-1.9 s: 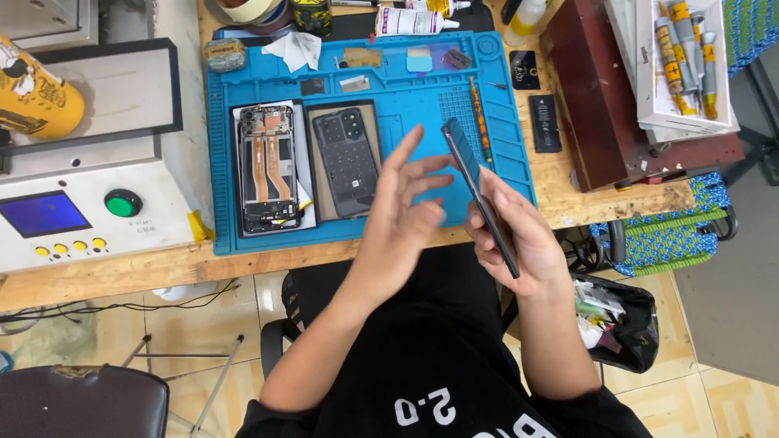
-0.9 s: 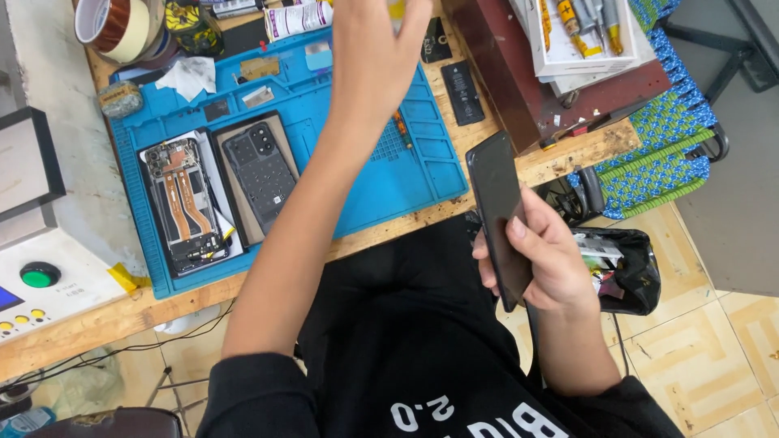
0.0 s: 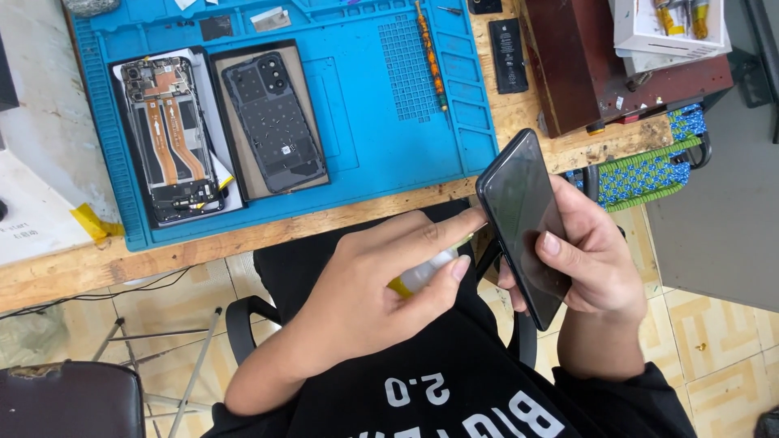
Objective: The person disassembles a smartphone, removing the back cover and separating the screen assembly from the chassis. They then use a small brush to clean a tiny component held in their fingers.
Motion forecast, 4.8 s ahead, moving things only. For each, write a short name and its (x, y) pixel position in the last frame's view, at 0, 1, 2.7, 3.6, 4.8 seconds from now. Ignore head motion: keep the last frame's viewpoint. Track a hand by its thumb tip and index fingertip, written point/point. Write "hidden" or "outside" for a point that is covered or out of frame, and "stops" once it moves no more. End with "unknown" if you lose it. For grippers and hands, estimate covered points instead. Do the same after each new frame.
black smartphone: (527, 226) (527, 215) (503, 156) (293, 128) (304, 129)
small dropper bottle with yellow label: (420, 274) (411, 266) hidden outside outside
left hand: (460, 263)/(485, 211) (445, 256)/(472, 219) outside (229, 107)/(246, 107) (231, 116)/(245, 120)
right hand: (542, 242)/(506, 193) (534, 242)/(524, 176) (507, 157)/(501, 123) (283, 137)/(298, 97) (292, 132)/(309, 97)

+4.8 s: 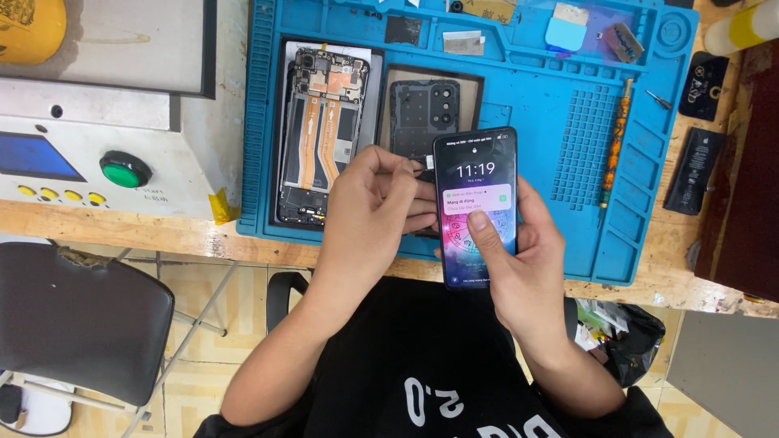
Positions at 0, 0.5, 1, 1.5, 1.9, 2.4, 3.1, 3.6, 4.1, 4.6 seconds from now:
black smartphone: (477, 208) (485, 207) (584, 216) (602, 232) (577, 166) (564, 165) (555, 171) (591, 177) (615, 193) (611, 223)
left hand: (410, 170)/(420, 174) (405, 164)/(411, 174) (437, 176)/(421, 186) (592, 255)/(647, 161) (605, 203)/(633, 123) (602, 185)/(614, 115) (603, 180)/(599, 131) (619, 197)/(632, 133) (617, 232)/(696, 182) (598, 249)/(689, 223)
right hand: (472, 216)/(489, 168) (481, 215)/(498, 164) (585, 242)/(580, 155) (651, 202)/(639, 122) (563, 247)/(565, 227) (560, 233)/(562, 219) (557, 218)/(563, 214) (596, 204)/(608, 206) (672, 217)/(686, 205) (661, 244)/(643, 244)

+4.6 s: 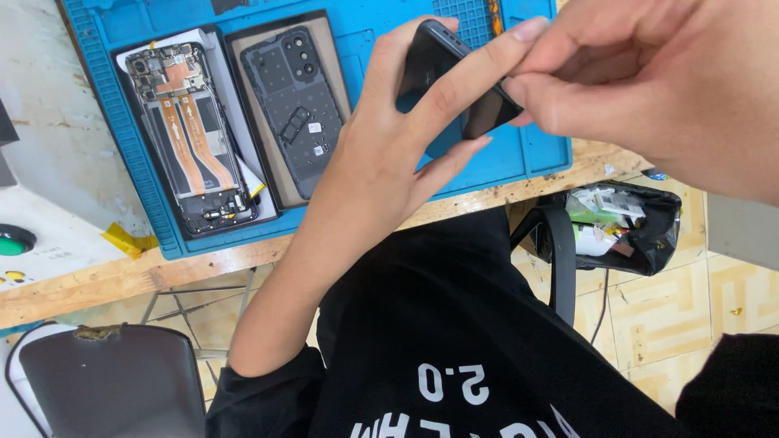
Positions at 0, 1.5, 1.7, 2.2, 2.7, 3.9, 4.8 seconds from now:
black smartphone: (455, 88) (455, 95) (446, 77) (433, 75) (430, 64) (409, 71) (410, 83)
left hand: (481, 126)/(507, 45) (470, 52)/(502, 25) (331, 10)/outside (495, 129)/outside (484, 126)/outside (457, 120)/outside (454, 124)/outside
right hand: (506, 87)/(493, 96) (483, 96)/(472, 102) (483, 120)/(477, 98) (469, 113)/(462, 98) (471, 127)/(462, 83) (436, 65)/outside unknown

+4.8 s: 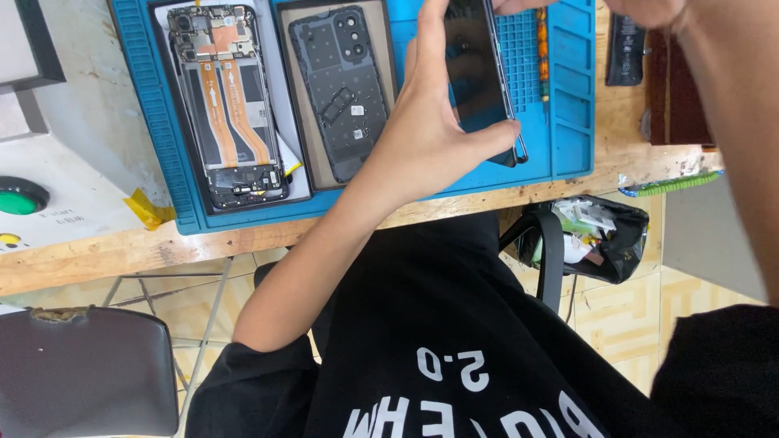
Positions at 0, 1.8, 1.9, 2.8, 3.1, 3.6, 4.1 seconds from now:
black smartphone: (482, 75) (463, 55) (472, 64) (497, 86) (490, 85) (495, 85) (505, 86)
left hand: (516, 120)/outside (500, 112)/outside (507, 120)/outside (524, 138)/outside (518, 137)/outside (517, 139)/outside (517, 94)/outside

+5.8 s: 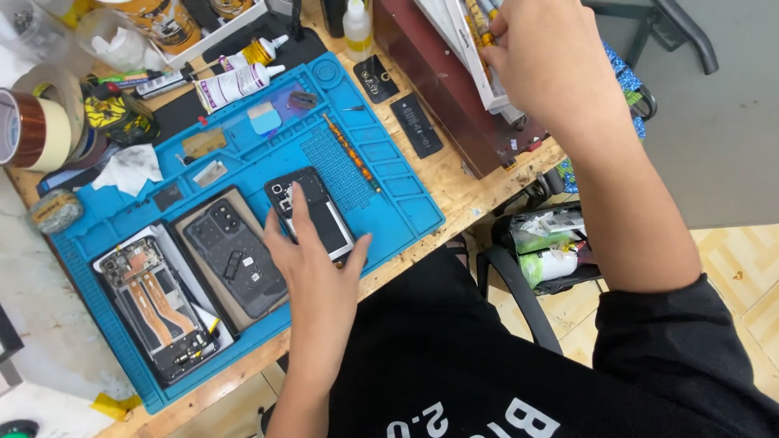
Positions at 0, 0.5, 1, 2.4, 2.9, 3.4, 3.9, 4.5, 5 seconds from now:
black smartphone: (310, 217) (319, 229) (327, 229) (324, 232) (324, 232) (324, 232) (324, 232) (320, 229) (330, 216)
yellow and silver screwdriver: (483, 27) (362, 96) (234, 169) (192, 224) (231, 192) (349, 113) (366, 112) (388, 112) (388, 112)
left hand: (367, 239)/(296, 186) (366, 258)/(292, 227) (359, 248)/(308, 241) (182, 279)/(172, 210) (224, 245)/(210, 230) (253, 242)/(248, 246) (202, 285)/(180, 268) (216, 315)/(170, 291) (277, 243)/(263, 210)
right hand: (491, 51)/(499, 40) (356, 124)/(368, 128) (271, 184)/(262, 131) (253, 209)/(232, 184) (264, 194)/(250, 156) (372, 116)/(378, 89) (392, 158)/(395, 152) (300, 262)/(306, 203) (308, 248)/(301, 197)

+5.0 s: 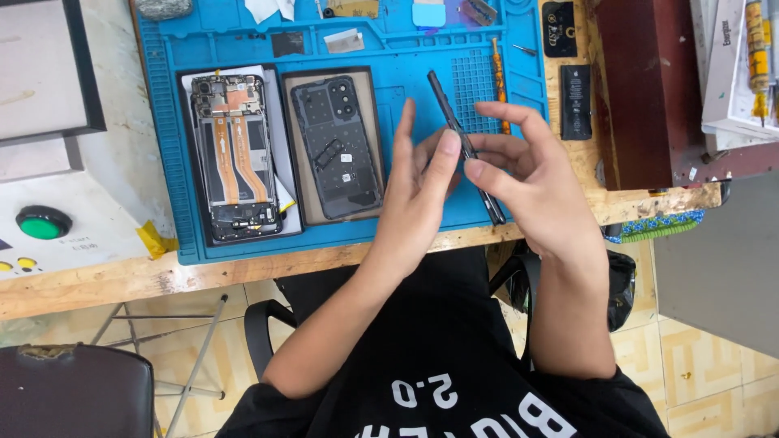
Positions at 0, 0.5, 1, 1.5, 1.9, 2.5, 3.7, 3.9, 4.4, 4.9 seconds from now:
black smartphone: (465, 146) (464, 155) (469, 152) (467, 151) (468, 154) (464, 137) (457, 139) (453, 136) (448, 138) (436, 134)
left hand: (451, 146)/(411, 104) (476, 155)/(429, 74) (491, 156)/(433, 69) (482, 157)/(430, 69) (489, 159)/(435, 74) (488, 158)/(440, 71) (479, 146)/(426, 72) (483, 148)/(429, 72) (479, 150)/(421, 72) (480, 140)/(418, 71)
right hand: (464, 167)/(477, 110) (484, 179)/(482, 118) (473, 127)/(459, 89) (476, 118)/(444, 69) (475, 104)/(455, 84) (469, 83)/(469, 81) (488, 145)/(477, 98) (496, 176)/(483, 148) (488, 164)/(479, 145) (490, 148)/(491, 136)

